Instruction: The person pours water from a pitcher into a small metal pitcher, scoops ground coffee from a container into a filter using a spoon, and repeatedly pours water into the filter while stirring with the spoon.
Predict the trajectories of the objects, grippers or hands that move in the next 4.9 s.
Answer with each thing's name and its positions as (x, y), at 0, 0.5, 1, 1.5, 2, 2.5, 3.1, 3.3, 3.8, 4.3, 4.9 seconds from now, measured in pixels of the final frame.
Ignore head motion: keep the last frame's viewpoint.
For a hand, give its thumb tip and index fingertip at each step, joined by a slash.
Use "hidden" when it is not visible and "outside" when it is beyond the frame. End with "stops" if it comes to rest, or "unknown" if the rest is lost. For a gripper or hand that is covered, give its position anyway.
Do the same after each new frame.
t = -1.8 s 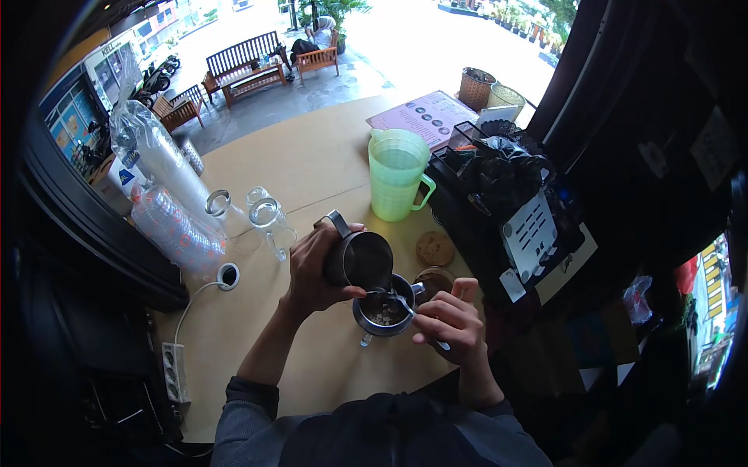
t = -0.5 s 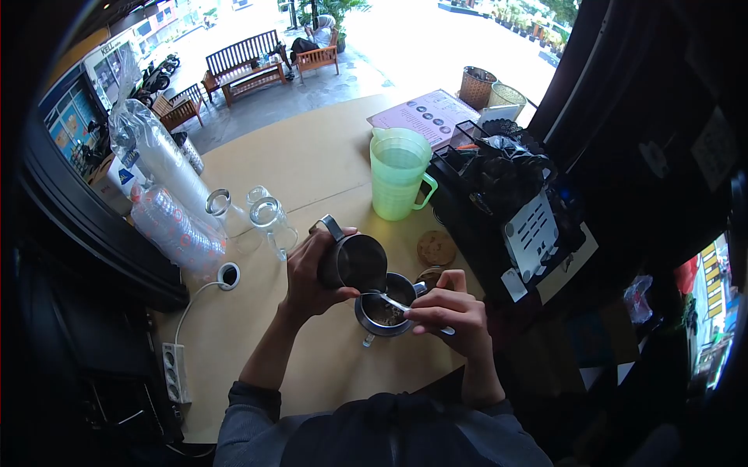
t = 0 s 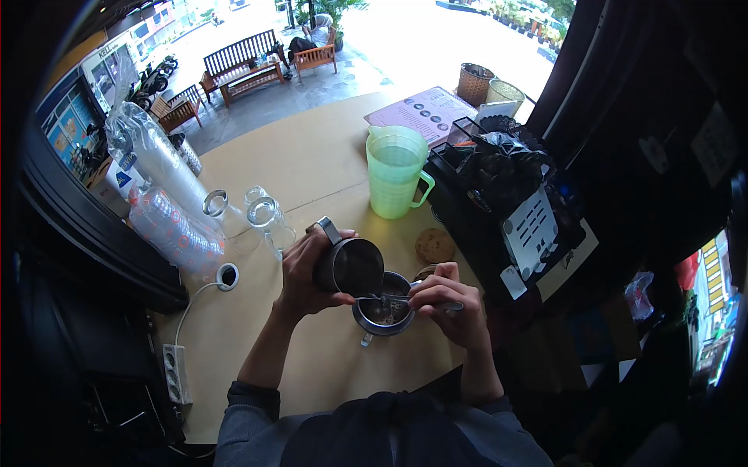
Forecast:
small stainless steel pitcher: (349, 265) (349, 262) (351, 260) (349, 260) (355, 259) (358, 257) (362, 256) (360, 257) (349, 261) (324, 261) (335, 267)
metal spoon: (409, 300) (414, 296) (410, 314) (416, 312) (409, 310) (412, 315) (409, 313) (409, 318) (425, 310) (412, 314) (398, 318)
left hand: (363, 306)/(340, 238) (360, 298)/(339, 234) (367, 296)/(343, 233) (361, 296)/(339, 234) (370, 295)/(345, 232) (374, 292)/(350, 228) (377, 293)/(352, 231) (375, 294)/(352, 229) (359, 293)/(338, 231) (296, 263)/(306, 236) (332, 273)/(324, 250)
right hand: (410, 310)/(417, 300) (413, 304)/(420, 296) (399, 341)/(405, 321) (414, 334)/(413, 312) (403, 328)/(409, 314) (396, 338)/(406, 323) (393, 336)/(400, 318) (399, 343)/(406, 325) (426, 336)/(427, 311) (403, 335)/(409, 318) (388, 337)/(397, 325)

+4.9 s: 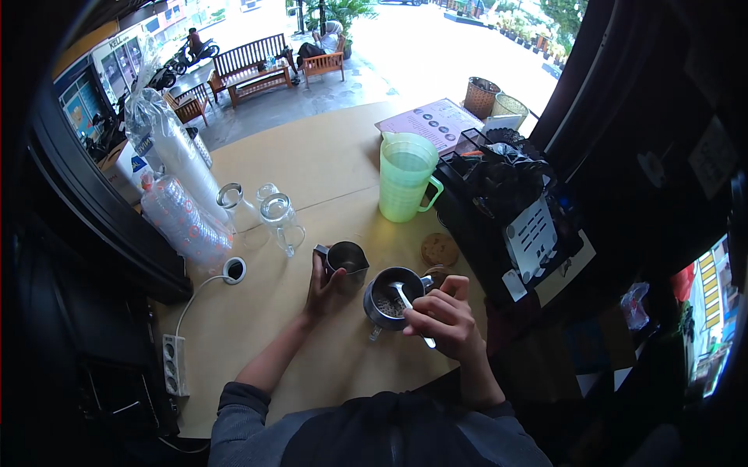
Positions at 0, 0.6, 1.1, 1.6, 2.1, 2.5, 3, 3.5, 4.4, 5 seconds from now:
metal spoon: (410, 308) (402, 310) (416, 310) (413, 308) (419, 298) (410, 315) (419, 313) (427, 310) (485, 298) (460, 303)
right hand: (400, 327)/(409, 314) (382, 331)/(397, 321) (405, 336)/(411, 318) (405, 330)/(411, 313) (406, 322)/(414, 304) (390, 336)/(405, 327) (407, 333)/(416, 318) (425, 328)/(429, 313) (528, 297)/(503, 303) (461, 297)/(462, 303)

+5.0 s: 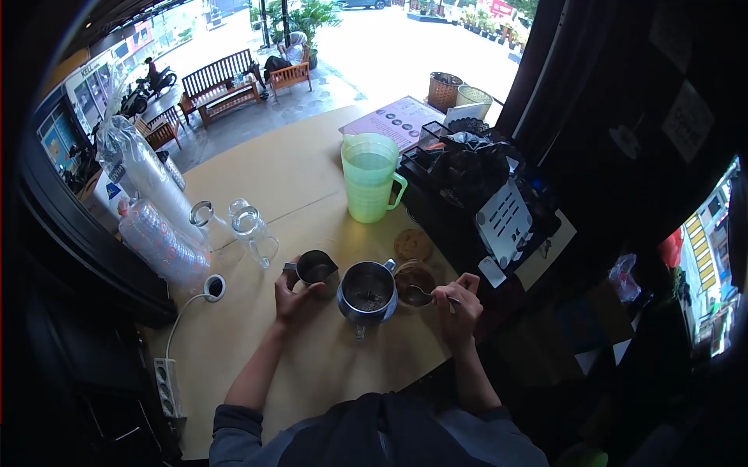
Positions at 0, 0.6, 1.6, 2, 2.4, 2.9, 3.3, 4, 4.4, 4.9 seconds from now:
small stainless steel pitcher: (316, 271) (316, 271) (316, 271) (316, 271) (316, 271) (316, 271) (316, 272) (315, 274) (314, 269) (313, 251)
metal spoon: (434, 295) (426, 297) (448, 275) (404, 286) (395, 290) (393, 293) (390, 292) (392, 292) (409, 286) (408, 286)
right hand: (434, 288)/(436, 294) (428, 289)/(428, 296) (491, 258)/(466, 269) (417, 275)/(414, 279) (389, 293)/(396, 289) (390, 302)/(396, 295) (384, 301)/(393, 293) (388, 306)/(395, 295) (431, 299)/(417, 287) (426, 293)/(413, 287)

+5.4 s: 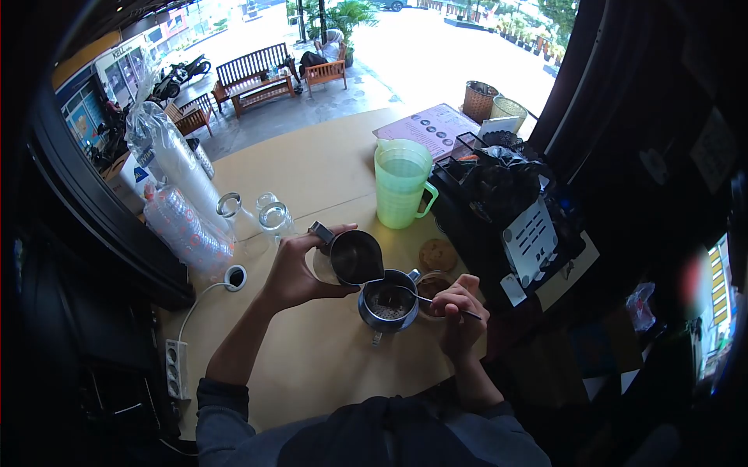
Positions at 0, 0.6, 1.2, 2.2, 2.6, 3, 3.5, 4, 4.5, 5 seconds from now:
small stainless steel pitcher: (351, 258) (355, 265) (353, 258) (357, 259) (363, 259) (360, 256) (358, 259) (361, 259) (352, 257) (344, 279)
metal spoon: (430, 300) (431, 302) (409, 301) (415, 291) (414, 293) (416, 290) (408, 299) (408, 296) (400, 306) (413, 304)
left hand: (352, 292)/(352, 231) (352, 298)/(360, 237) (354, 294)/(359, 235) (353, 294)/(362, 246) (358, 289)/(368, 235) (356, 286)/(366, 235) (355, 290)/(366, 240) (354, 292)/(369, 238) (354, 285)/(354, 246) (346, 301)/(347, 262)
right hand: (449, 307)/(437, 300) (449, 309)/(437, 303) (402, 311)/(415, 304) (412, 301)/(417, 295) (418, 300)/(423, 294) (420, 299)/(425, 295) (410, 306)/(414, 301) (408, 305)/(414, 301) (392, 310)/(398, 305) (401, 315)/(410, 305)

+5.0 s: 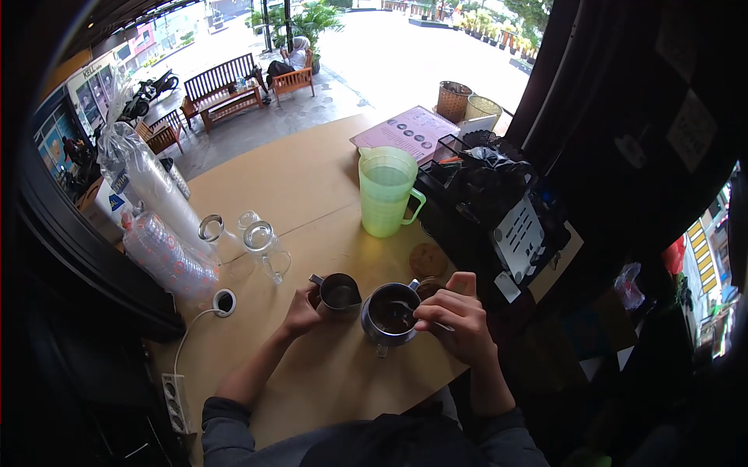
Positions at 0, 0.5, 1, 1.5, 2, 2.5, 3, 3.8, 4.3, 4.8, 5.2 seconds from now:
small stainless steel pitcher: (339, 295) (339, 294) (339, 294) (339, 294) (339, 294) (339, 294) (339, 294) (339, 294) (338, 299) (355, 284) (370, 287)
metal spoon: (420, 316) (418, 321) (424, 315) (423, 323) (422, 348) (429, 338) (402, 341) (428, 331) stops
metal coffee drip filter: (392, 313) (392, 313) (393, 314) (394, 332) (398, 328) stops
left hand: (343, 316)/(338, 277) (327, 333)/(316, 309) (407, 339)/(401, 294) (403, 358)/(404, 311) (411, 351)/(398, 307) (410, 354)/(401, 308) (411, 351)/(394, 303) (297, 263)/(305, 269) (322, 264)/(317, 281) (337, 231)/(319, 253) (354, 232)/(349, 252)
right hand: (408, 329)/(417, 317) (410, 344)/(420, 329) (416, 335)/(423, 322) (415, 345)/(419, 332) (407, 377)/(422, 362) (422, 363)/(428, 345) (389, 370)/(398, 357) (419, 349)/(422, 333) stops

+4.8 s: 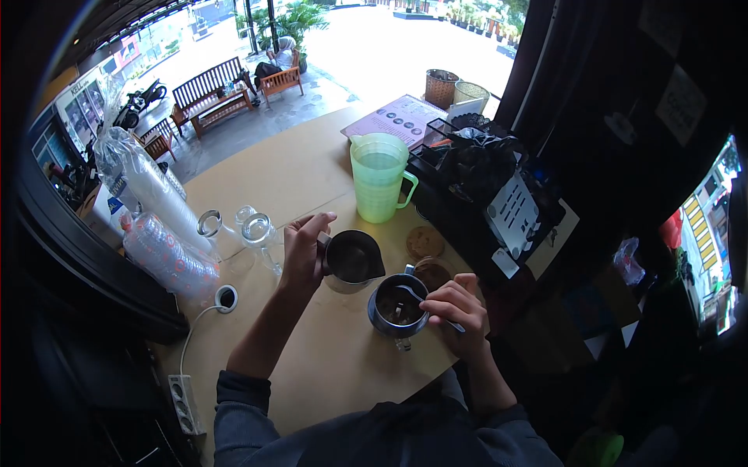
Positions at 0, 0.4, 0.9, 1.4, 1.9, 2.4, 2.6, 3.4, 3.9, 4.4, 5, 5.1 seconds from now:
small stainless steel pitcher: (352, 259) (367, 259) (382, 263) (384, 260) (386, 259) (379, 271) (381, 271) (341, 292) stops
metal spoon: (427, 304) (428, 305) (427, 305) (428, 304) (429, 306) (436, 306) (426, 307) (428, 305) (427, 307) (432, 301) (422, 306) (425, 323)
left hand: (332, 212)/(316, 234) (349, 211)/(345, 230) (368, 210)/(350, 237) (365, 207)/(350, 236) (360, 207)/(342, 238) (352, 215)/(333, 248) (356, 216)/(335, 248) (329, 255)/(319, 266) (303, 232)/(308, 240) (415, 336)/(406, 261) (413, 331)/(407, 270) (412, 330)/(407, 271)
right hand: (417, 321)/(423, 307) (420, 321)/(422, 305) (418, 322)/(422, 306) (418, 323)/(421, 307) (418, 325)/(422, 307) (428, 323)/(434, 307) (417, 325)/(423, 310) (419, 320)/(427, 309) (421, 320)/(426, 310) (428, 309)/(435, 302) (408, 323)/(419, 309) (410, 342)/(420, 326)

